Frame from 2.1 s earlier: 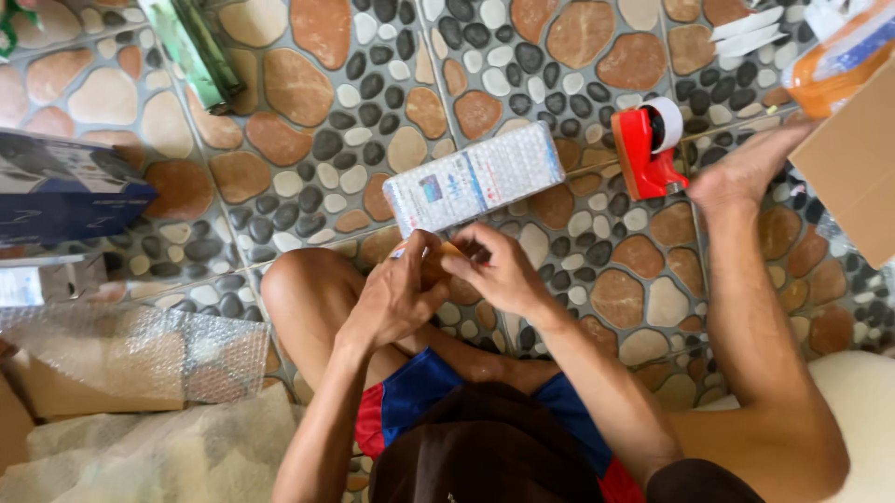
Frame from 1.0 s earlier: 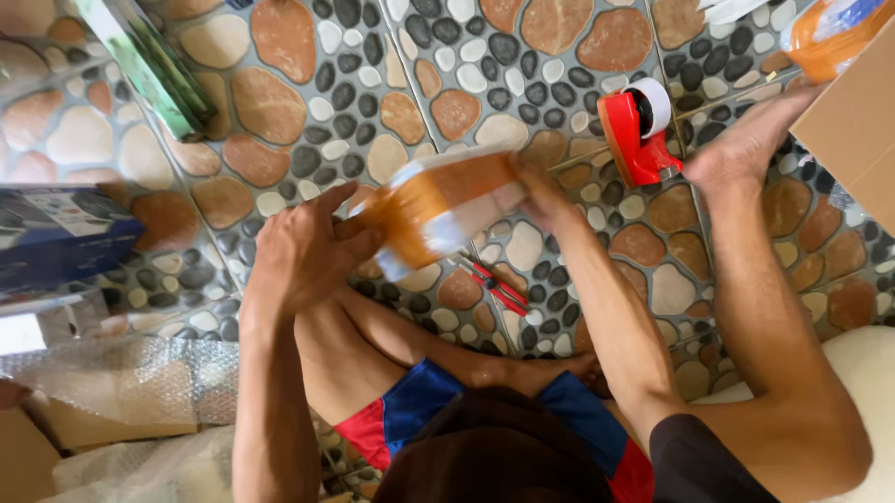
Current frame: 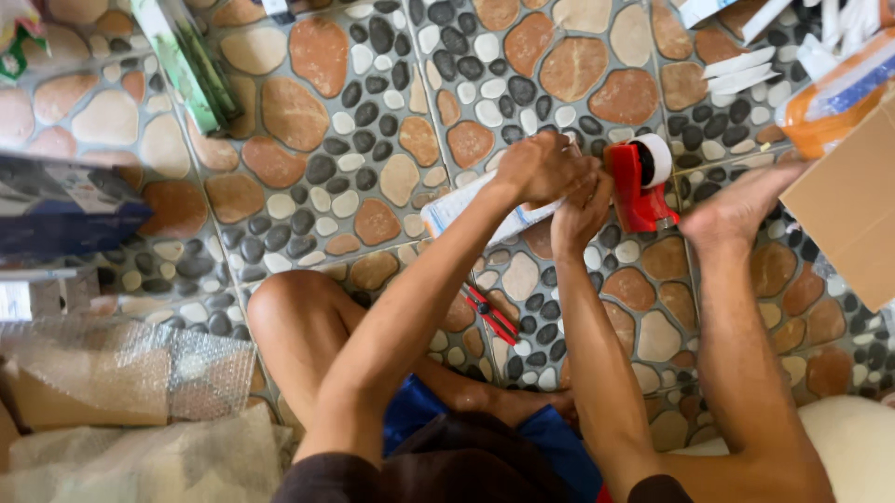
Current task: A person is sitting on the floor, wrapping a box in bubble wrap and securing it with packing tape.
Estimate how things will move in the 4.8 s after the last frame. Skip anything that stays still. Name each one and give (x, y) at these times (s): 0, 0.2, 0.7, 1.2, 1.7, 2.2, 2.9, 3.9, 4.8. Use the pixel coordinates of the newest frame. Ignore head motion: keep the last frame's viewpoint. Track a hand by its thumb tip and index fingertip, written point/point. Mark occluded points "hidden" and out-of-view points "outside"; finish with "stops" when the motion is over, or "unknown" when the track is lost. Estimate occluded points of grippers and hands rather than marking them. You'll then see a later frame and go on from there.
bubble-wrapped white and blue box: (489, 208) (510, 197) (522, 191) (522, 191) (504, 194) (478, 216) (487, 218) (456, 213) (480, 221)
orange packing tape roll: (396, 242) (404, 242) (384, 248) (363, 244) (397, 183) (442, 276) (417, 241) hidden (390, 267)
red utility knife: (488, 312) (488, 312) (474, 299) (427, 251) (374, 246) stops
left hand: (587, 184)/(568, 168) (456, 238)/(446, 220) (448, 236)/(395, 230) (401, 233)/(398, 226) (391, 188)/(380, 187) (444, 288)/(462, 259) (447, 238)/(442, 230) (482, 245)/(455, 236) (419, 229)/(410, 216)
right hand: (598, 177)/(592, 171) (595, 173)/(589, 178) (488, 311)/(508, 290) (431, 297)/(419, 251) (553, 231)/(531, 146) (524, 258)/(536, 230) (525, 207)/(524, 219) (470, 277)/(514, 214) (501, 272)/(506, 270)

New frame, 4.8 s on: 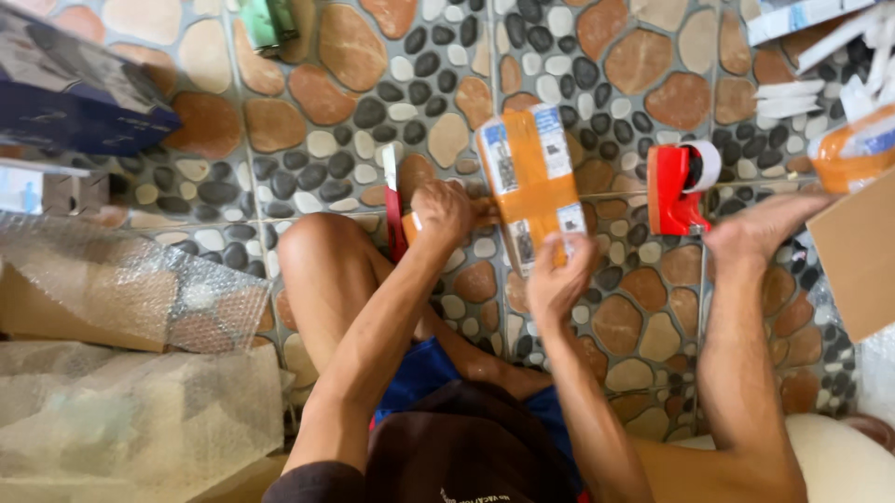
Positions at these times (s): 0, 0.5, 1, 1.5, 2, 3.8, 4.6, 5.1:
orange packing tape roll: (424, 224) (443, 194) (428, 219) (385, 233) (410, 245) stops
red utility knife: (394, 210) (370, 198) (546, 289) (482, 269) (499, 303) stops
left hand: (463, 189)/(454, 174) (487, 196)/(481, 186) (471, 208)/(465, 201) (433, 236)/(419, 204) (546, 221)/(486, 185) outside outside (354, 53)/(302, 56)
right hand: (544, 243)/(551, 241) (784, 185)/(774, 168) (840, 207)/(824, 191) (884, 194)/(839, 189) (567, 231)/(565, 220) (503, 207)/(509, 202) stops

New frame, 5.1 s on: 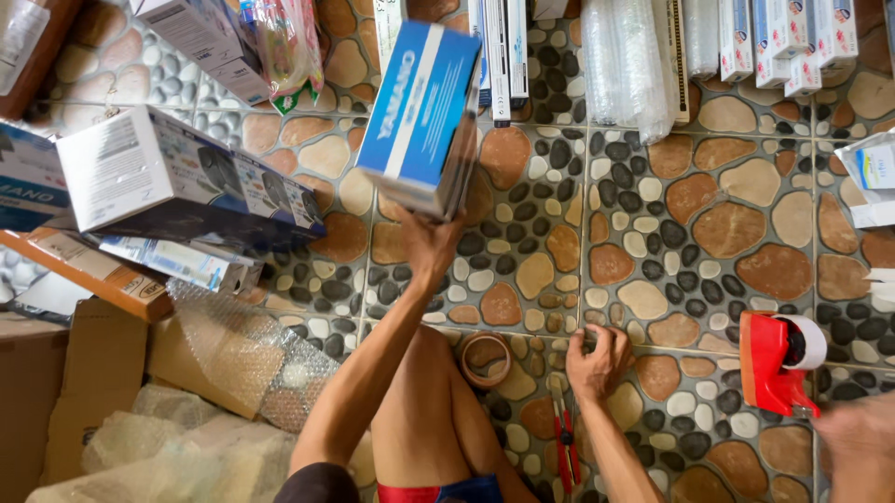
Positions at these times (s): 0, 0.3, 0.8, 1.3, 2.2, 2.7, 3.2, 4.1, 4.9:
stack of blue Yamano boxes: (422, 123) (377, 217) (320, 205) (279, 69) (336, 106) stops
small white and blue pump box: hidden hidden hidden hidden hidden hidden (439, 210) (615, 361) (615, 361)
small white and blue pump box: hidden hidden hidden hidden hidden hidden (444, 156) (766, 446) (746, 465)
large clear bubble wrap sheet: (189, 464) (189, 464) (189, 464) (189, 464) (189, 464) (189, 464) (189, 464) outside (601, 476)
left hand: (474, 211)/(433, 207) (429, 281)/(404, 279) (401, 257)/(352, 269) (353, 139)/(284, 145) unknown
right hand: (583, 340)/(591, 336) (582, 340)/(590, 336) (583, 342)/(590, 337) (584, 342)/(591, 339) (507, 275)/(521, 274) (505, 280)/(521, 273) (542, 270)/(567, 249) (794, 486)/(821, 461) outside

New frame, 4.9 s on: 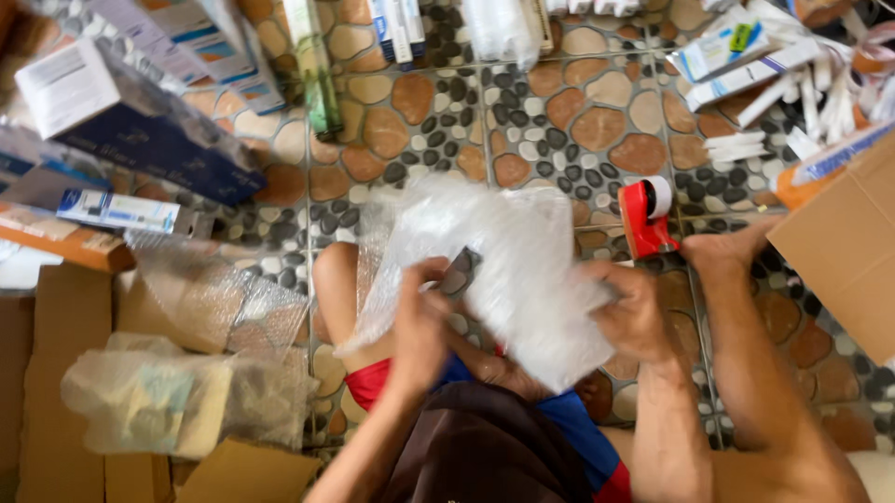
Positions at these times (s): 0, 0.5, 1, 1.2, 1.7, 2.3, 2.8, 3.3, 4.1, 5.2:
orange packing tape roll: (417, 273) (417, 273) (417, 273) (417, 273) (417, 273) (420, 270) (333, 250) (319, 389) stops
red utility knife: (506, 322) (506, 322) (506, 322) (506, 322) (506, 322) (513, 324) (520, 326) (536, 336) stops
small white and blue pump box: (506, 232) (506, 232) (506, 232) (506, 232) (474, 219) (295, 195) (295, 195) (295, 195) (376, 174) (502, 144)
small white and blue pump box: (606, 276) (602, 289) (602, 289) (602, 289) (602, 289) (602, 289) (602, 289) (600, 288) (583, 269) (508, 211)
large clear bubble wrap sheet: (475, 272) (572, 105) (626, 86) (580, 78) (529, 116) (502, 170) stops
left hand: (446, 301)/(444, 270) outside outside outside (489, 272)/(455, 207) (449, 296)/(420, 250) (330, 265)/(332, 241) (302, 351)/(281, 337) (375, 226)/(388, 139) (471, 175)/(535, 171)

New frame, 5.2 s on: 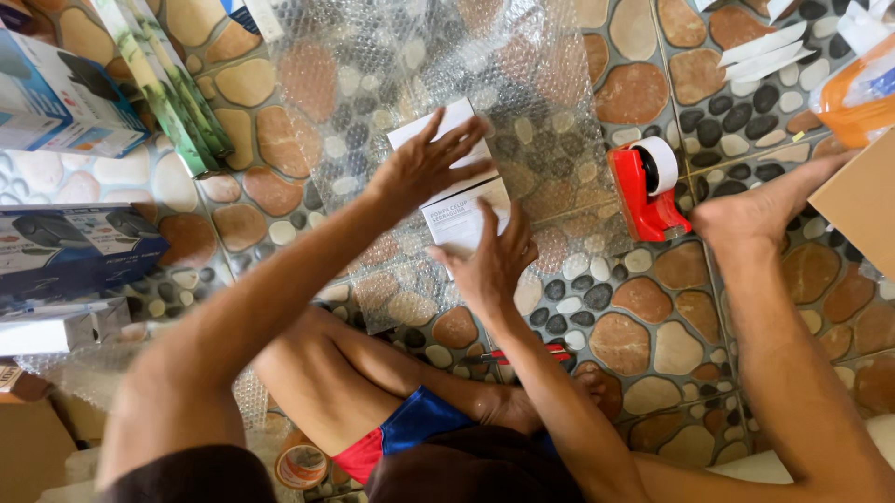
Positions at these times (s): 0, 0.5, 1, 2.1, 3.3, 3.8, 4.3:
red utility knife: (531, 355) (531, 355) (531, 355) (531, 355) (531, 355) (512, 354) (575, 247)
small white and blue pump box: (467, 212) (482, 218) hidden (472, 230) (458, 232) (554, 378) (554, 378)
large clear bubble wrap sheet: (447, 147) (443, 132) (429, 116) (431, 183) (431, 183) (431, 183) (433, 173)
left hand: (406, 195)/(488, 176) (363, 236)/(341, 228) (455, 209)/(454, 190) (455, 273)/(422, 235) (463, 281)/(412, 224) (408, 275)/(403, 231) (444, 313)/(448, 304)
right hand: (435, 261)/(482, 206) (559, 179)/(609, 147) (475, 209)/(462, 204) (527, 236)/(515, 229) (483, 263)/(500, 242) (526, 372)/(523, 336) (554, 266)/(583, 259)

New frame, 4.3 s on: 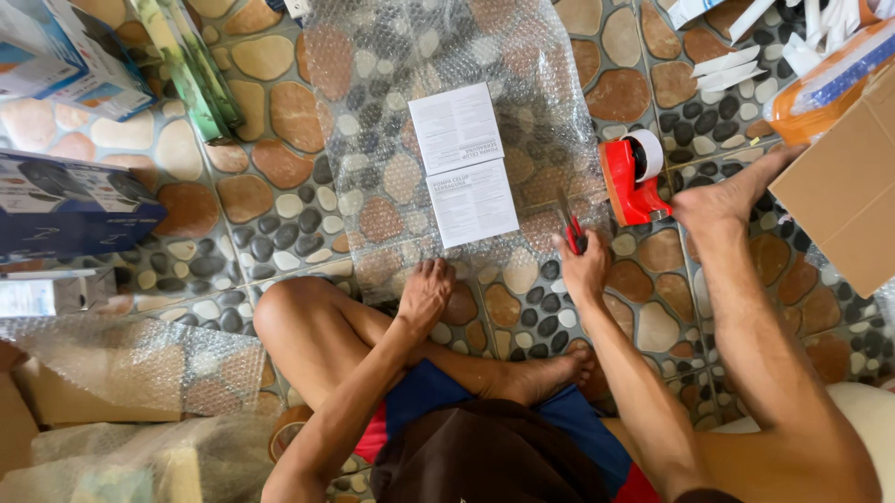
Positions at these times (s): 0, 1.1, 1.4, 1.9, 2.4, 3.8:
red utility knife: (572, 228) (658, 324) (612, 299) (661, 278) (703, 186) (442, 220)
large clear bubble wrap sheet: (459, 140) (487, 191) stops
red tape dispenser: (633, 177) (633, 177) (633, 177) (633, 177) (652, 156) (694, 123)
left hand: (447, 289)/(451, 281) (469, 349)/(465, 357) (440, 266)/(441, 213) (437, 290)/(433, 226) (420, 273)/(402, 208) (413, 281)/(390, 204)
right hand: (552, 245)/(578, 241) (639, 334)/(654, 338) (593, 300)/(605, 319) (635, 278)/(654, 294) (653, 197)/(695, 192) (457, 237)/(439, 229)

